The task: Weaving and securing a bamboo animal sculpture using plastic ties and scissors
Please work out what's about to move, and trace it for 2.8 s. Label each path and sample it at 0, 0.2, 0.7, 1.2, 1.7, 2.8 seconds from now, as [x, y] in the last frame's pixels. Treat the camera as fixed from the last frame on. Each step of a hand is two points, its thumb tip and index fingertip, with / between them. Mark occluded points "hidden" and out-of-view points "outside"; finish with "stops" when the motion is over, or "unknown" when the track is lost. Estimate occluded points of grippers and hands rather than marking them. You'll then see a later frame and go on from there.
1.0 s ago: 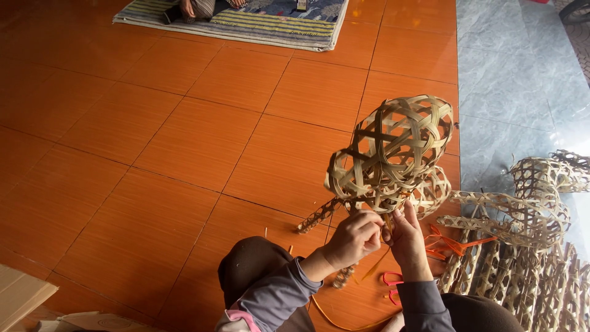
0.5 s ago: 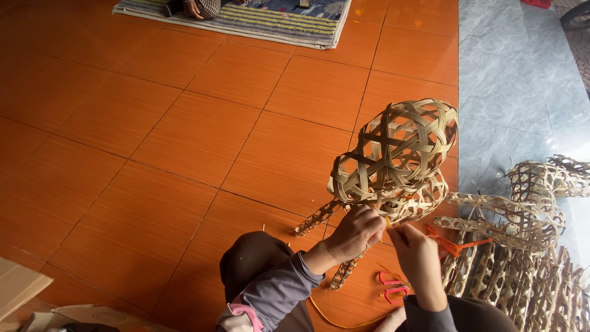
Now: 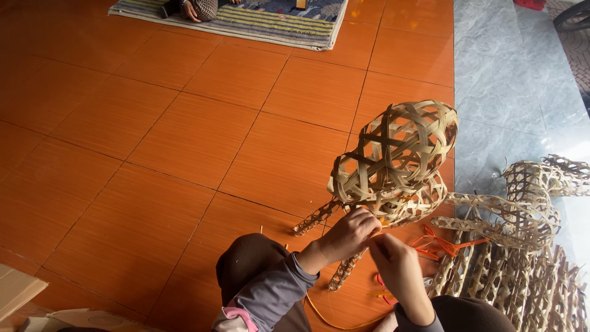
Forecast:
yellow-orange plastic tie strip: [376, 232] [370, 246] [358, 250] [359, 254] [369, 251] [368, 255]
left hand: [382, 231]/[376, 233] [380, 234]/[378, 232] [375, 230]/[367, 234] [372, 234]/[367, 236] [368, 222]/[371, 232] [378, 230]/[375, 233]
right hand: [370, 246]/[372, 252] [384, 235]/[379, 225] [382, 233]/[375, 220] [381, 237]/[378, 235] [377, 228]/[375, 225] [389, 219]/[388, 224]

